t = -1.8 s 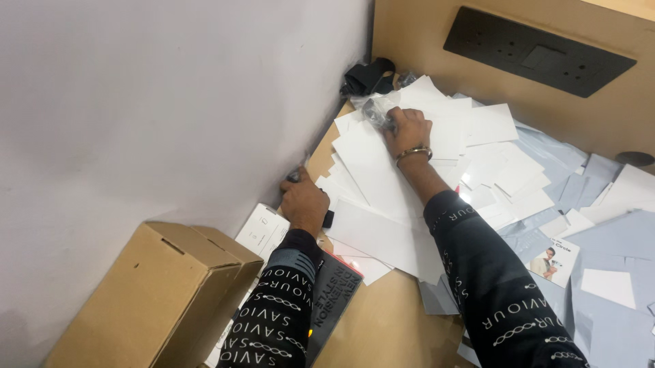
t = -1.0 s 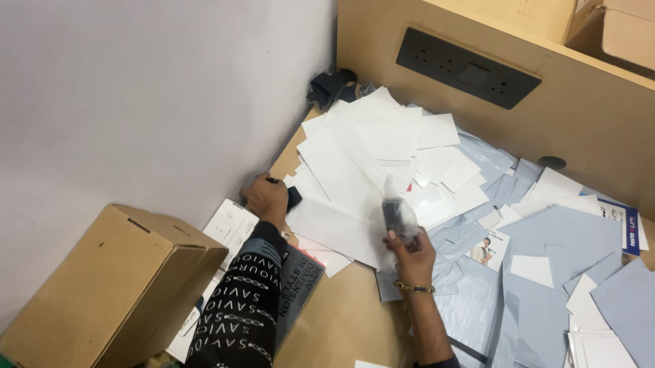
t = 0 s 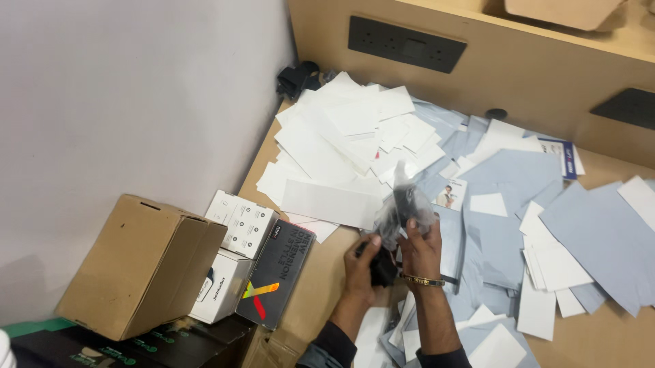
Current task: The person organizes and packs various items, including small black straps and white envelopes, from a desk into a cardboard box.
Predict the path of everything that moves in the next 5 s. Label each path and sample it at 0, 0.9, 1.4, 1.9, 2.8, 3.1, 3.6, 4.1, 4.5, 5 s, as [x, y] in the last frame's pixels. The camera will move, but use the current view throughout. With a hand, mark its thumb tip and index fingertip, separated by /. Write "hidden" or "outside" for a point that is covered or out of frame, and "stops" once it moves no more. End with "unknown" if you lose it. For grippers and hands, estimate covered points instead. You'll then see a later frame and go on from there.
black item in clear plastic bag: [409, 202] outside outside stops
small black strap bundle: [381, 261] outside outside hidden hidden hidden hidden hidden hidden hidden
black strap with buckle mount: [298, 79] [298, 79] [298, 79] [298, 79] [298, 79] [298, 79] [298, 79] [298, 79] [312, 79] [291, 79]
small clear bag of parts: [345, 82] [345, 82] [345, 82] [345, 82] [345, 82] [345, 82] [345, 82] [345, 82] [331, 79] [325, 67]
pile of white envelopes: [340, 148] [340, 148] [340, 148] [340, 148] [358, 167] [362, 166] [373, 180] [376, 182] [375, 176] [375, 176]
left hand: [378, 240]/[379, 239] outside outside outside [346, 116]/[328, 103] [371, 129]/[350, 110] [341, 114]/[326, 99] [348, 136]/[335, 121] [313, 93]/[312, 61] [306, 81]/[289, 78]
right hand: [412, 223]/[418, 210] outside outside outside [353, 136]/[357, 115] [371, 153]/[377, 128] [364, 125]/[374, 104] [384, 136]/[391, 127] [321, 102]/[321, 77] [325, 76]/[328, 74]

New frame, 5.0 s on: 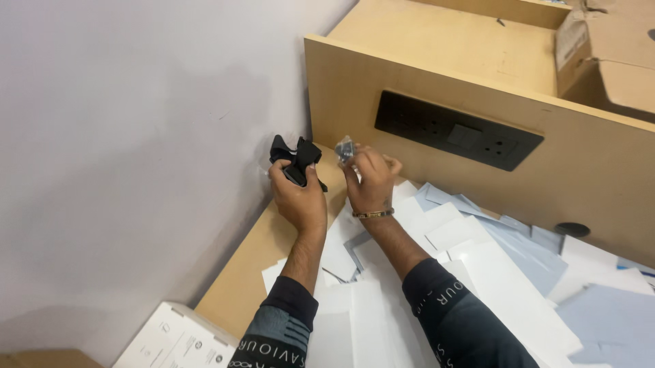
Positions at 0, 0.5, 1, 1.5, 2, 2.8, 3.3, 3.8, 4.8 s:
black strap with buckle mount: [296, 160] outside outside hidden hidden hidden hidden hidden hidden
small clear bag of parts: [346, 150] outside hidden hidden hidden hidden hidden hidden hidden
left hand: [317, 168]/[294, 162] outside unknown
right hand: [345, 164]/[351, 163] outside unknown

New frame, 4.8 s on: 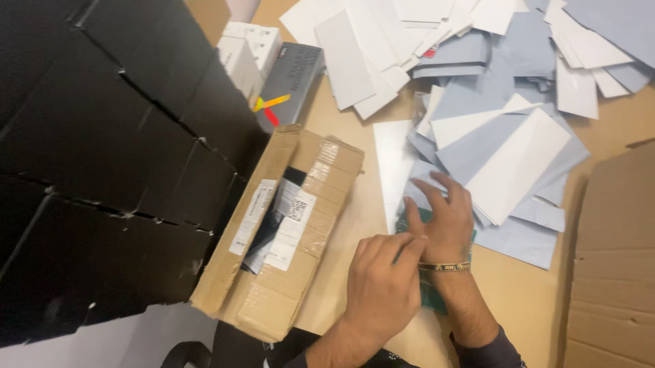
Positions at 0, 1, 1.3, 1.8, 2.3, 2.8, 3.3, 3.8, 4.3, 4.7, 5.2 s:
green checked cloth: [435, 261] [344, 248] [340, 241] stops
stack of white and grey envelopes: [507, 162] [505, 158] [502, 154] [495, 154] [494, 158] [490, 164] [483, 170] [483, 180] [486, 178] [491, 174] [489, 183]
left hand: [416, 264]/[418, 235] [406, 269]/[416, 234] [476, 201]/[481, 171] [482, 170]/[462, 142] [484, 169]/[467, 145] [484, 172]/[473, 145] [461, 184]/[455, 161] [481, 184]/[471, 162] [470, 190]/[466, 163] [475, 188]/[468, 162] [473, 194]/[455, 170]
right hand: [412, 202]/[419, 183] [470, 194]/[499, 181] [472, 189]/[515, 179] [483, 187]/[511, 171] [487, 182]/[517, 172] [486, 182]/[511, 171] [481, 189]/[499, 179] [480, 200]/[503, 188] [473, 201]/[498, 189] [476, 199]/[500, 190] [476, 199]/[526, 193]

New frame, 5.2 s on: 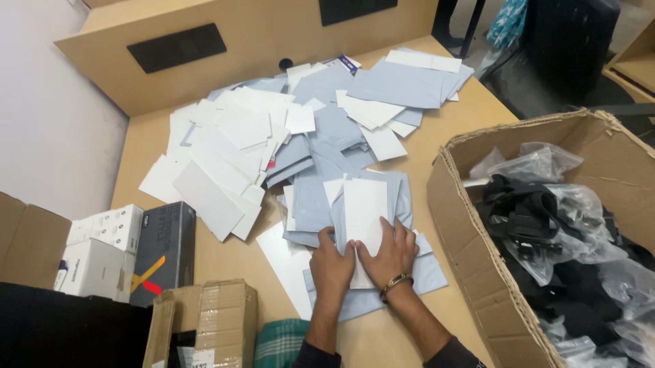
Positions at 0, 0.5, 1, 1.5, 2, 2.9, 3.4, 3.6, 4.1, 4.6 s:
stack of white and grey envelopes: [365, 223] [364, 255] [382, 299] [383, 319] [396, 330] [544, 264] [515, 251] [519, 253] [520, 262] [498, 239]
large open cardboard box: [553, 245] [553, 245] [553, 245] [553, 245] [583, 259] [628, 324] stops
heap of black straps and plastic bags: [553, 250] [553, 250] [553, 250] [553, 250] [553, 250] [553, 250] [553, 250] [553, 250] [624, 311] [591, 308]
left hand: [351, 243]/[330, 233] [356, 279]/[348, 245] [328, 297]/[365, 268] [344, 319]/[378, 270] [354, 321]/[393, 274] [499, 245]/[472, 195] [489, 240]/[488, 208] [497, 252]/[489, 217] [537, 321]/[582, 289] [493, 311]/[525, 278]
right hand: [357, 246]/[384, 220] [367, 260]/[383, 229] [401, 280]/[410, 251] [460, 302]/[479, 286] [530, 329]/[552, 322] outside/[592, 325] [485, 320]/[451, 273] [508, 322]/[480, 265] [536, 360]/[537, 300] [607, 361]/[615, 329]

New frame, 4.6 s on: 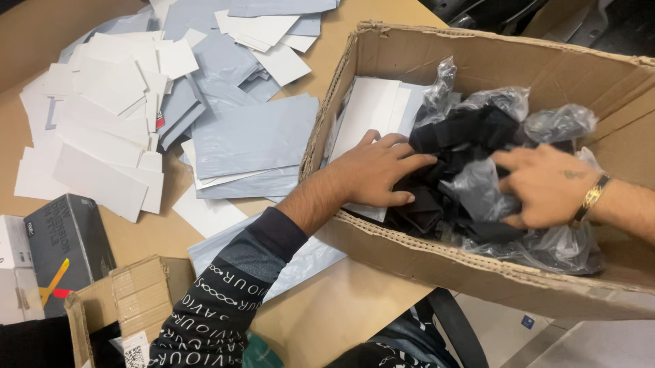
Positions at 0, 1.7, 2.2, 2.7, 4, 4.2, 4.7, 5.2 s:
stack of white and grey envelopes: [374, 128] [498, 159] stops
thin bunch of grey mailers: [261, 261] [264, 250] [265, 248] [273, 270] [294, 250] [294, 225] [261, 249] [261, 248]
large open cardboard box: [486, 169] hidden [453, 151] hidden [445, 101] stops
heap of black straps and plastic bags: [501, 174] [416, 78] stops
left hand: [406, 202]/[430, 163] [320, 260]/[297, 236] [316, 260]/[295, 236] [319, 264]/[294, 238] [273, 295]/[267, 286] [275, 280]/[254, 260] [260, 262]/[256, 249] [260, 263]/[222, 265]

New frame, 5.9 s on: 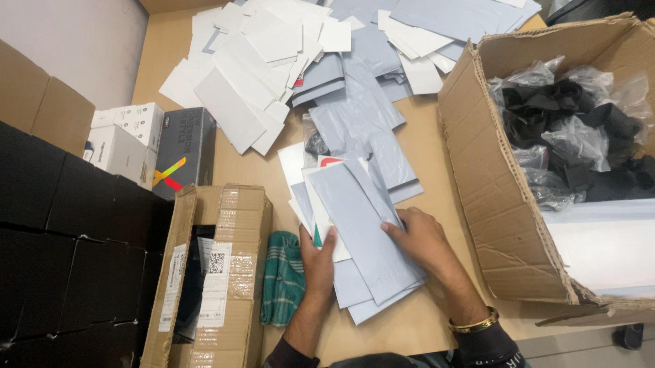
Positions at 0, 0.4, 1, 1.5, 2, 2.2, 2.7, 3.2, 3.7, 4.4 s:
thin bunch of grey mailers: [350, 261] [384, 216] [429, 245] [402, 233] [376, 237] [375, 233] [380, 235] [374, 232] [386, 259] [506, 149]
grey mailers with printed cards: [363, 227] [409, 208] [455, 248] [430, 233] [400, 239] [402, 235] [396, 237] [388, 232] [407, 260] [628, 206]
large open cardboard box: [563, 169] [563, 169] [563, 169] [563, 169] [563, 169] [563, 169] [578, 180] [569, 178] [558, 189] [549, 211]
left hand: [323, 230]/[318, 212] [360, 250]/[351, 225] [388, 260]/[380, 240] [380, 260]/[370, 224] [333, 251]/[370, 234] [331, 251]/[365, 233] [338, 249]/[364, 235] [334, 249]/[362, 234] [326, 275]/[353, 253] [486, 122]/[510, 130]
right hand: [388, 217]/[394, 210] [418, 231]/[423, 212] [414, 259]/[442, 207] [405, 253]/[422, 214] [417, 243]/[406, 239] [421, 242]/[441, 237] [459, 192]/[509, 162] [466, 192]/[496, 202] [542, 274]/[586, 289] outside

